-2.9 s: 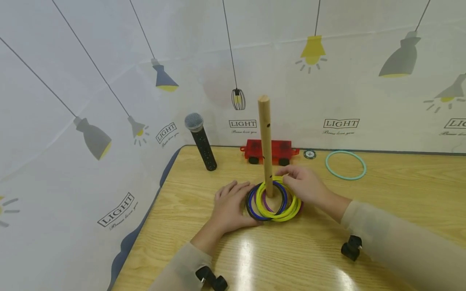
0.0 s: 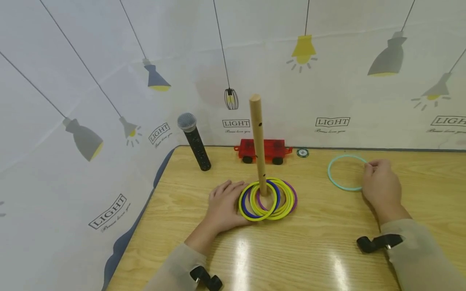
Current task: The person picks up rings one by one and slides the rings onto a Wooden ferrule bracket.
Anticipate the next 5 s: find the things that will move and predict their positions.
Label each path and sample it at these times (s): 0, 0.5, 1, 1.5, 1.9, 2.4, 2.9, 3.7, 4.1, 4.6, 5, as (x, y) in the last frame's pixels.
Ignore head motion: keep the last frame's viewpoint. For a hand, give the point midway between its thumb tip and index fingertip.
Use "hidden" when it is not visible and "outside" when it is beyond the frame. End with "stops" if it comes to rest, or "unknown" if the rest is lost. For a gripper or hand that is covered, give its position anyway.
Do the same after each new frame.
turquoise plastic ring: (348, 173) (345, 174) (353, 170) (353, 166) (344, 167) (347, 148) (327, 135) (292, 101) (279, 105) (276, 109) (275, 123)
right hand: (365, 163) (360, 160) (366, 159) (365, 155) (355, 155) (356, 136) (337, 122) (304, 86) (291, 86) (286, 94) (284, 107)

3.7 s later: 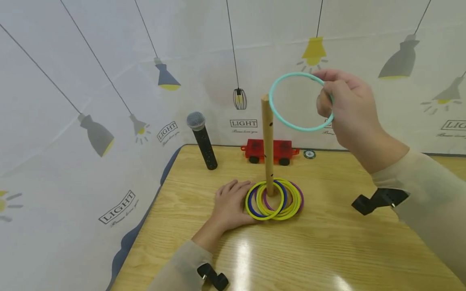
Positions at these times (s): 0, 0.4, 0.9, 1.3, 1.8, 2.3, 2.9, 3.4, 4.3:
turquoise plastic ring: (302, 102) (289, 106) (286, 109) (284, 123) (282, 144) (279, 163) (277, 187) (276, 196) (266, 200)
right hand: (315, 87) (302, 87) (297, 94) (294, 107) (289, 126) (283, 144) (280, 165) (278, 173) unknown

